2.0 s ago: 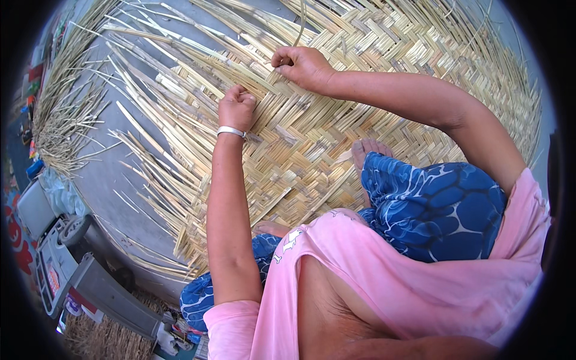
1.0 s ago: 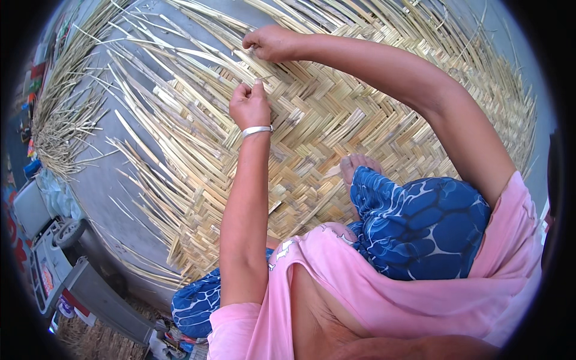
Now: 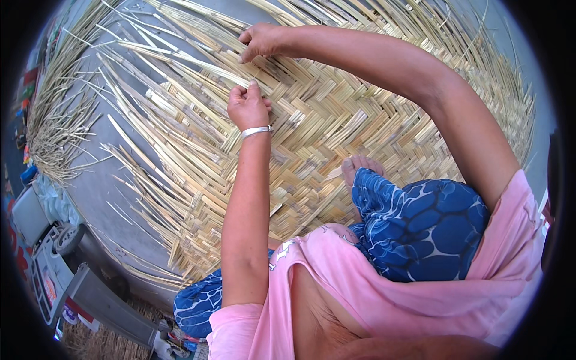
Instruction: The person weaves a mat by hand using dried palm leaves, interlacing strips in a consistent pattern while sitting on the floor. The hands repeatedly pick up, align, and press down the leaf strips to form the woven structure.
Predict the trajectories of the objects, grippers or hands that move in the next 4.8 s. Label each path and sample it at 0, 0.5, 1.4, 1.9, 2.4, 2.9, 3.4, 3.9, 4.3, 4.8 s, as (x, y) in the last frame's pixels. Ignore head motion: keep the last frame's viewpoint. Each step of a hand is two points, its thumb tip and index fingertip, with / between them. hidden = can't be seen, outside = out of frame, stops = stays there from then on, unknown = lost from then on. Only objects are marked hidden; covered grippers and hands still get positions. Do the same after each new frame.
thin dried palm strip: (207, 67) (205, 67) (338, 17) (329, 15) (210, 70) (280, 35) outside outside (355, 8) outside
left hand: (254, 81)/(255, 90) (262, 86)/(260, 78) (267, 89)/(263, 82) (302, 58)/(290, 52) (283, 53)/(277, 60) (287, 46)/(284, 48) (295, 45)/(295, 46) (295, 54)/(291, 51) (320, 33)/(309, 20) (318, 20)/(314, 27)
right hand: (239, 63)/(240, 56) (239, 65)/(239, 61) (297, 60)/(289, 57) (343, 13)/(338, 9) (283, 28)/(277, 15) (278, 26)/(283, 25) (297, 21)/(292, 16) (328, 26)/(328, 22) (347, 11)/(342, 7) outside

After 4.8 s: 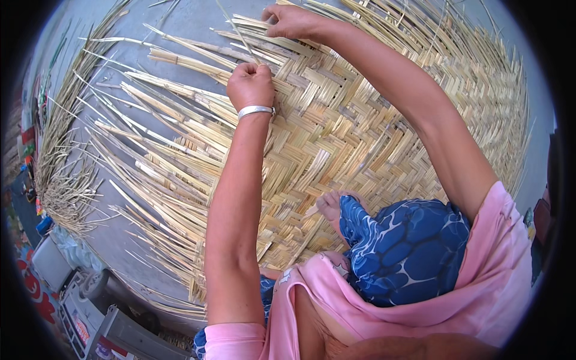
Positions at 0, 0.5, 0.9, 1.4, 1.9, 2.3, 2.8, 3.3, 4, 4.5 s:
thin dried palm strip: (239, 34) (242, 63) (258, 59) hidden hidden hidden hidden hidden hidden hidden
long thick dried palm strip: hidden hidden hidden hidden hidden hidden hidden (181, 328) (259, 315) (256, 319)
left hand: (262, 66)/(260, 73) (253, 69)/(252, 73) (270, 63)/(268, 64) (271, 75)/(267, 66) (296, 86)/(274, 72) (296, 88)/(276, 72) (292, 106)/(278, 84) (186, 282)/(179, 278) (281, 305)/(279, 313) (277, 317)/(281, 314)
right hand: (266, 31)/(266, 23) (244, 47)/(243, 38) (248, 50)/(243, 43) (274, 50)/(269, 39) (277, 49)/(266, 42) (272, 50)/(264, 45) (283, 77)/(267, 57) (303, 80)/(289, 63) (210, 211)/(199, 205) (246, 197)/(239, 193)

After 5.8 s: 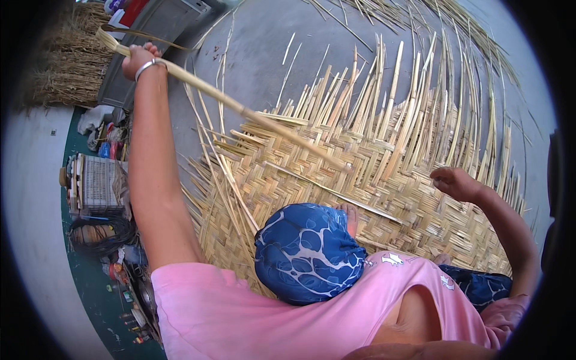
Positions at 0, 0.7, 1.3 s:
long thick dried palm strip: (225, 99) (517, 125) (537, 167)
left hand: (134, 47)/(143, 48) (443, 95)/(445, 117) (467, 126)/(461, 123)
right hand: (436, 185)/(432, 178) (521, 136)/(506, 125) (529, 163)/(522, 150)

